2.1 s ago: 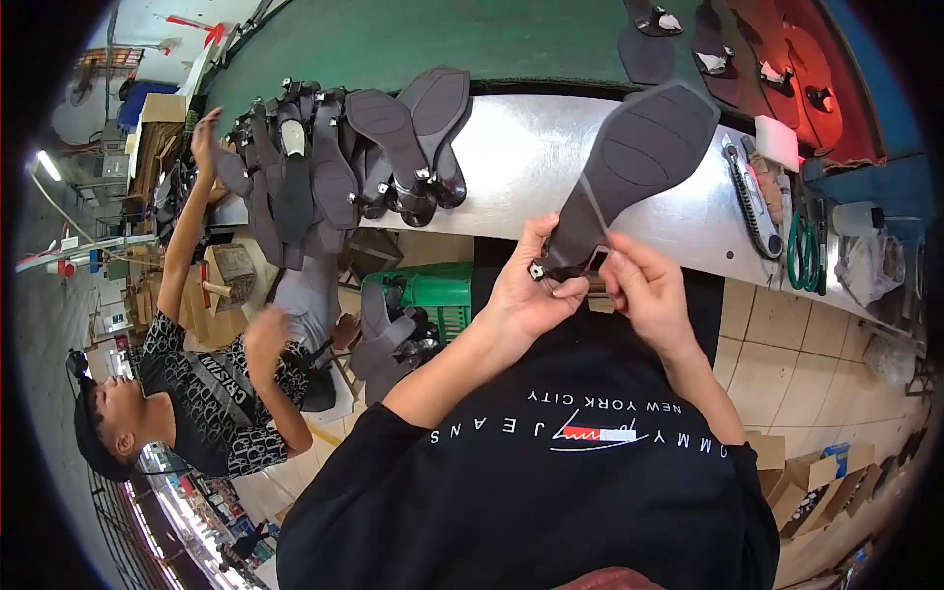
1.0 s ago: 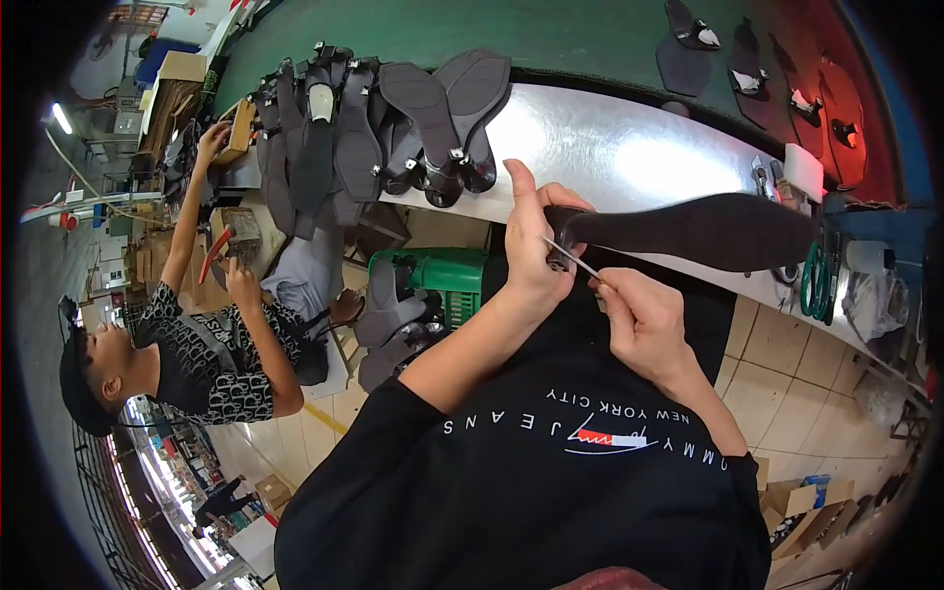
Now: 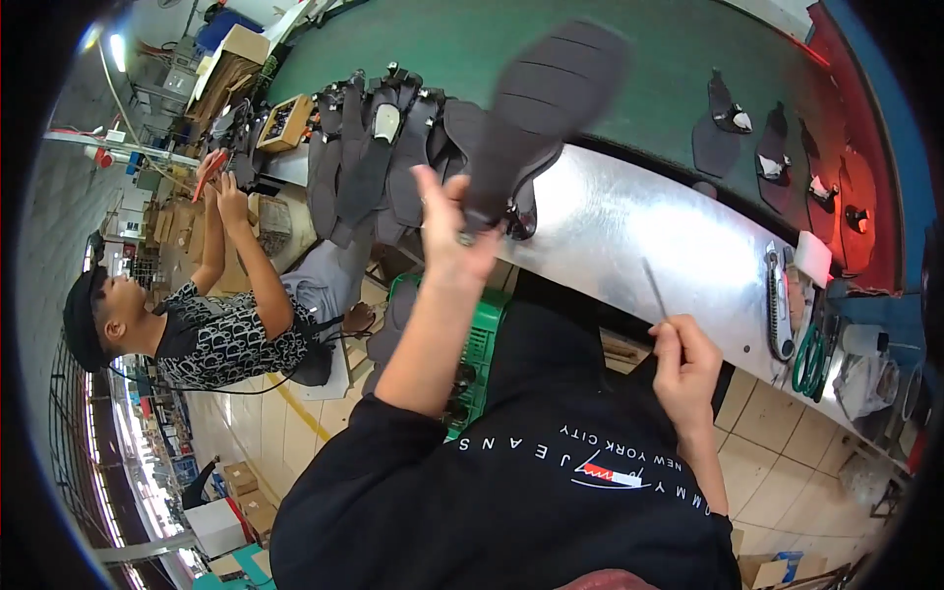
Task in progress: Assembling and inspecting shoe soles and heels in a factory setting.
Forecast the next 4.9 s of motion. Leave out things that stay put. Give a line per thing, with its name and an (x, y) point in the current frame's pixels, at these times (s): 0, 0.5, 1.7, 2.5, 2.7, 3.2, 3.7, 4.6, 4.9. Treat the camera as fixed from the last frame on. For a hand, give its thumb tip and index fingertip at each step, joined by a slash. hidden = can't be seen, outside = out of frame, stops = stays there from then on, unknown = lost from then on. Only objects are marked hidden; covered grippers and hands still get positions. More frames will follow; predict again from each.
wooden-handled metal awl: (661, 307) (738, 275) hidden (752, 295) stops
black sole with attached heel: (531, 121) (474, 138) stops
black shoe sole: (715, 139) (715, 139) (722, 322) (661, 335) (662, 332) (655, 335) (651, 342) stops
glossy black heel: (732, 118) (732, 118) (704, 288) (609, 301) (617, 295) (617, 299) (617, 305) (626, 315) (624, 311)
left hand: (411, 173)/(466, 183) (543, 124)/(525, 98) (690, 284)/(700, 263) (594, 284)/(611, 269) (604, 291)/(623, 268) (602, 305)/(624, 272) (602, 319)/(623, 281) (603, 324)/(635, 299) (603, 313)/(636, 288)
right hand: (664, 329)/(660, 335) (741, 299)/(742, 287) (775, 342)/(775, 272) (655, 362)/(676, 310) (659, 361)/(678, 316) (654, 365)/(671, 317) (654, 366)/(668, 317) (644, 357)/(656, 314) (642, 350)/(643, 335)

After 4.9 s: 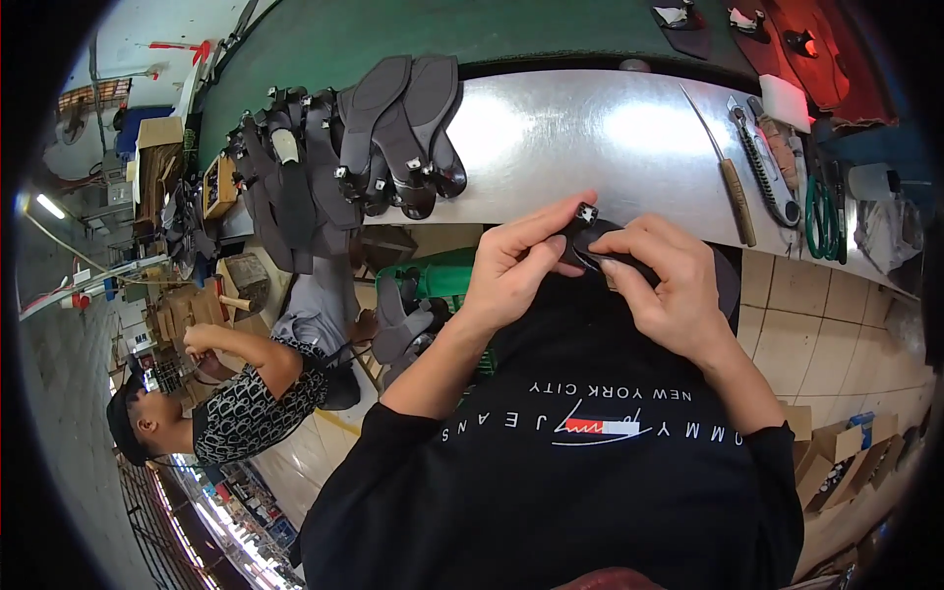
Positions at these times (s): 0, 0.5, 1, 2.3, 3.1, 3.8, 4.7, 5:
wooden-handled metal awl: (723, 165) (723, 165) (723, 165) (723, 165) (640, 173) (604, 215) (561, 244) (551, 246)
black shoe sole: (627, 260) (626, 261) (621, 246) (627, 280) (585, 142) (607, 155) (661, 197) (498, 105)
glossy black heel: (583, 230) (583, 231) (577, 222) (561, 274) (533, 223) (542, 232) (531, 235) (532, 236)
left hand: (559, 241)/(585, 200) (569, 241)/(587, 205) (563, 225)/(587, 199) (578, 252)/(583, 252) (525, 186)/(545, 186) (521, 181)/(548, 193) (434, 209)/(545, 208) (465, 166)/(519, 194)
right hand: (616, 267)/(610, 250) (606, 286)/(603, 260) (604, 275)/(605, 256) (602, 273)/(609, 262) (659, 208)/(648, 177) (611, 236)/(591, 209) (595, 258)/(581, 247) (586, 274)/(583, 264)

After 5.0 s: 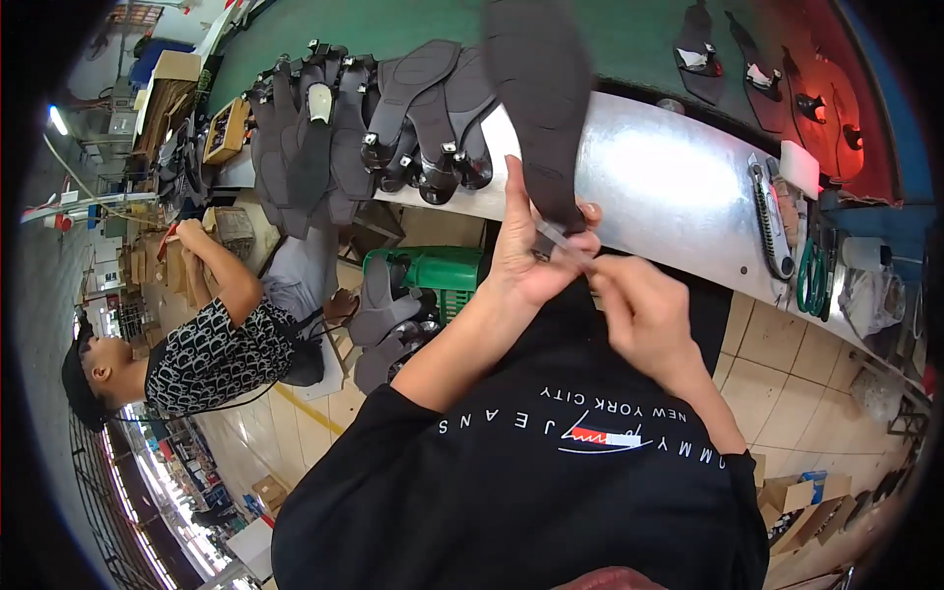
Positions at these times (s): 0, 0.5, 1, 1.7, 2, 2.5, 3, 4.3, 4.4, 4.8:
wooden-handled metal awl: (575, 254) (571, 256) (636, 242) (727, 187) (709, 180) (736, 217) stops
black shoe sole: (541, 111) (567, 107) (395, 55) (421, 87) stops
glossy black heel: (552, 242) (556, 236) (364, 124) (386, 143) stops
black shoe sole: (698, 49) (698, 49) (698, 49) (698, 49) (696, 27) (802, 222) (705, 245) (672, 271) (672, 273) (666, 281)
glossy black heel: (698, 60) (698, 60) (698, 60) (698, 60) (680, 24) (699, 225) (639, 224) (623, 235) (623, 237) (625, 251)
left hand: (505, 160)/(552, 199) (537, 163)/(555, 182) (322, 116)/(358, 106) (700, 66)/(664, 25) (691, 37)/(674, 16) (690, 212)/(701, 192) (623, 229)/(640, 197) (609, 247)/(630, 207) (611, 250)/(630, 209) (607, 267)/(636, 226)
right hand: (600, 287)/(601, 276) (586, 290)/(590, 285) (649, 260)/(646, 266) (735, 215)/(738, 195) (726, 211)/(725, 183) (790, 247)/(807, 238) (688, 293)/(720, 281) (678, 300)/(685, 252) (677, 300)/(685, 253) (673, 304)/(678, 257)

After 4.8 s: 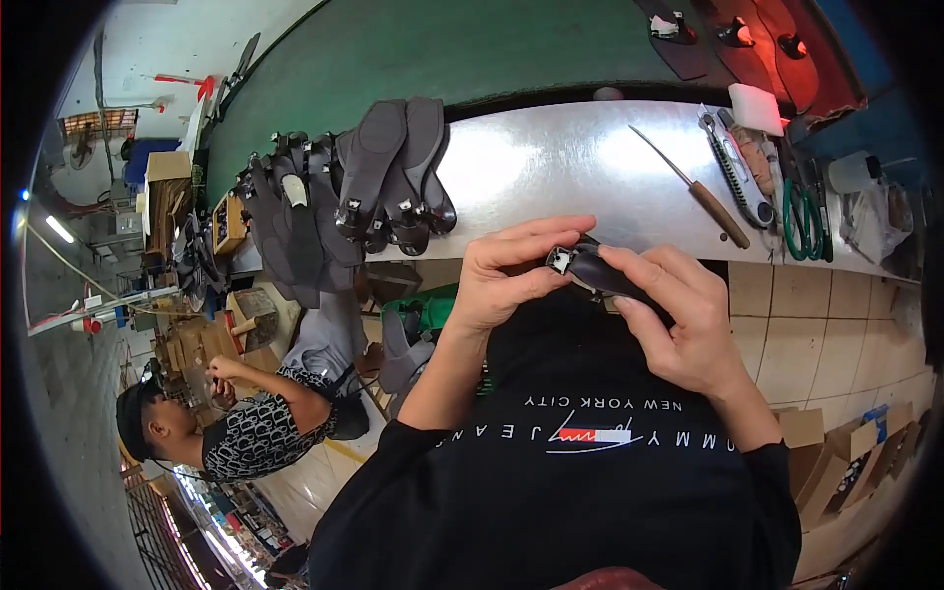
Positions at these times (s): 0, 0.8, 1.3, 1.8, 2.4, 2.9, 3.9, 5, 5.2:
black shoe sole: (617, 279) (618, 288) (619, 280) (602, 269) (608, 274) (612, 283) (598, 283) (608, 311) (596, 269)
glossy black heel: (571, 261) (574, 274) (584, 258) (587, 250) (579, 251) (579, 245) (559, 270) (549, 293) (520, 271)
left hand: (560, 280)/(573, 235) (551, 285)/(584, 252) (561, 268)/(592, 225) (566, 263)/(592, 219) (567, 272)/(593, 231) (569, 265)/(591, 229) (558, 229)/(581, 244) (568, 267)/(575, 275) (527, 233)/(541, 233)
right hand: (630, 300)/(616, 254) (621, 305)/(615, 259) (622, 288)/(617, 271) (615, 281)/(611, 273) (611, 298)/(597, 281) (600, 303)/(604, 284) (592, 282)/(607, 274) (588, 291)/(598, 287) (618, 208)/(613, 206)

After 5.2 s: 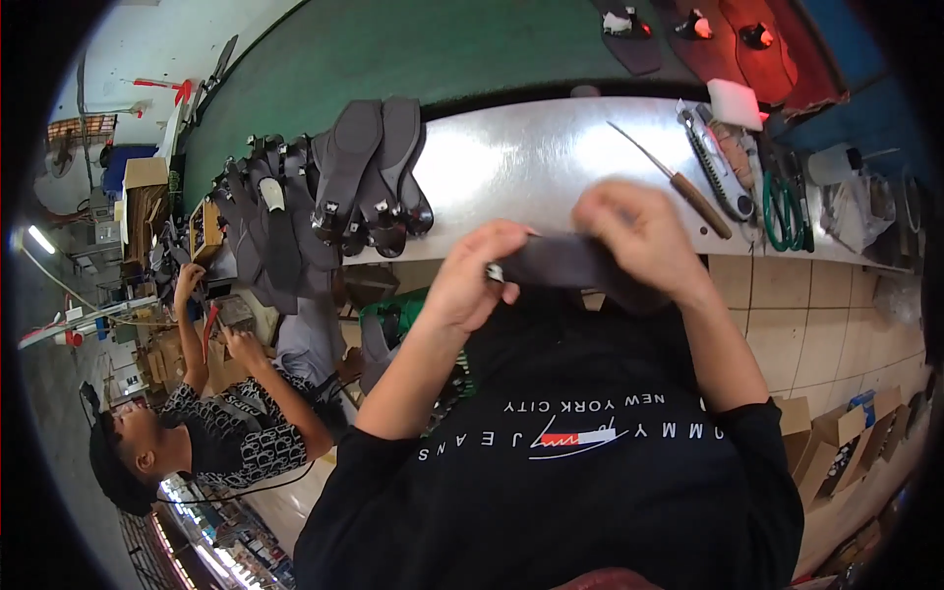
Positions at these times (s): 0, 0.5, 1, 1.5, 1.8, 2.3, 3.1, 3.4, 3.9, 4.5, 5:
wooden-handled metal awl: (673, 177) (595, 223) (553, 257) (549, 274) (597, 256) (510, 315) (529, 259) (545, 218) (545, 220) (673, 158) (650, 146)
black shoe sole: (578, 265) (542, 143) (590, 177) (603, 196) (597, 203) (608, 186) (563, 131) (583, 164) (518, 150) (393, 145) (308, 152)
glossy black heel: (501, 268) (483, 244) (516, 260) (516, 247) (505, 255) (504, 246) (507, 240) (546, 241) (507, 230) (391, 226) (313, 228)
black shoe sole: (628, 37) (628, 37) (628, 37) (628, 37) (628, 37) (628, 37) (628, 37) (628, 37) (628, 37) (628, 37) (599, 32)
glossy black heel: (624, 24) (624, 24) (624, 24) (624, 24) (624, 24) (624, 24) (624, 24) (624, 24) (624, 24) (624, 24) (603, 13)
left hand: (508, 231)/(522, 231) (467, 206)/(488, 202) (508, 215)/(528, 220) (460, 199)/(515, 221) (445, 208)/(511, 236) (440, 193)/(502, 220) (458, 179)/(509, 184) (517, 206)/(549, 212) (478, 197)/(483, 181) (423, 106)/(409, 83) (613, 25)/(597, 18)
right hand: (600, 204)/(595, 203) (620, 234)/(601, 209) (573, 269)/(558, 230) (556, 283)/(551, 241) (588, 254)/(572, 261) (542, 315)/(534, 311) (544, 295)/(542, 273) (535, 262)/(529, 207) (568, 244)/(549, 193) (684, 169)/(674, 152) (666, 180)/(664, 147)

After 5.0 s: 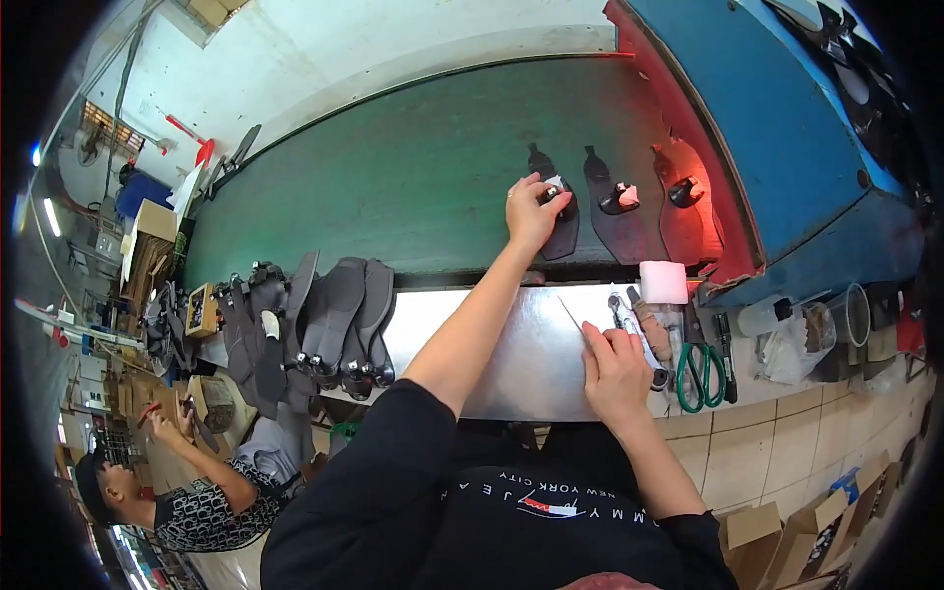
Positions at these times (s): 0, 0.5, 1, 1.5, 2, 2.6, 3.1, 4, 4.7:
wooden-handled metal awl: (578, 327) (588, 361) stops
black shoe sole: (553, 209) (568, 223) (530, 408) (491, 455) (494, 454) (497, 461) (504, 459) (505, 452) (518, 443)
glossy black heel: (556, 193) (549, 217) (474, 413) (462, 431) (464, 432) (464, 443) (464, 440) (477, 434) (480, 427)
left hand: (568, 200)/(556, 191) (555, 230)/(551, 208) (465, 407)/(477, 382) (458, 429)/(466, 402) (463, 435)/(469, 407) (465, 447)/(472, 418) (460, 442)/(473, 420) (463, 432)/(488, 401) (467, 435)/(494, 404)
right hand: (592, 356)/(590, 328) (632, 354)/(632, 344) (533, 446)/(563, 421) (510, 467)/(508, 430) (510, 466)/(508, 428) (506, 469)/(499, 433) (506, 466)/(501, 431) (505, 447)/(500, 435) (505, 455)/(493, 448)

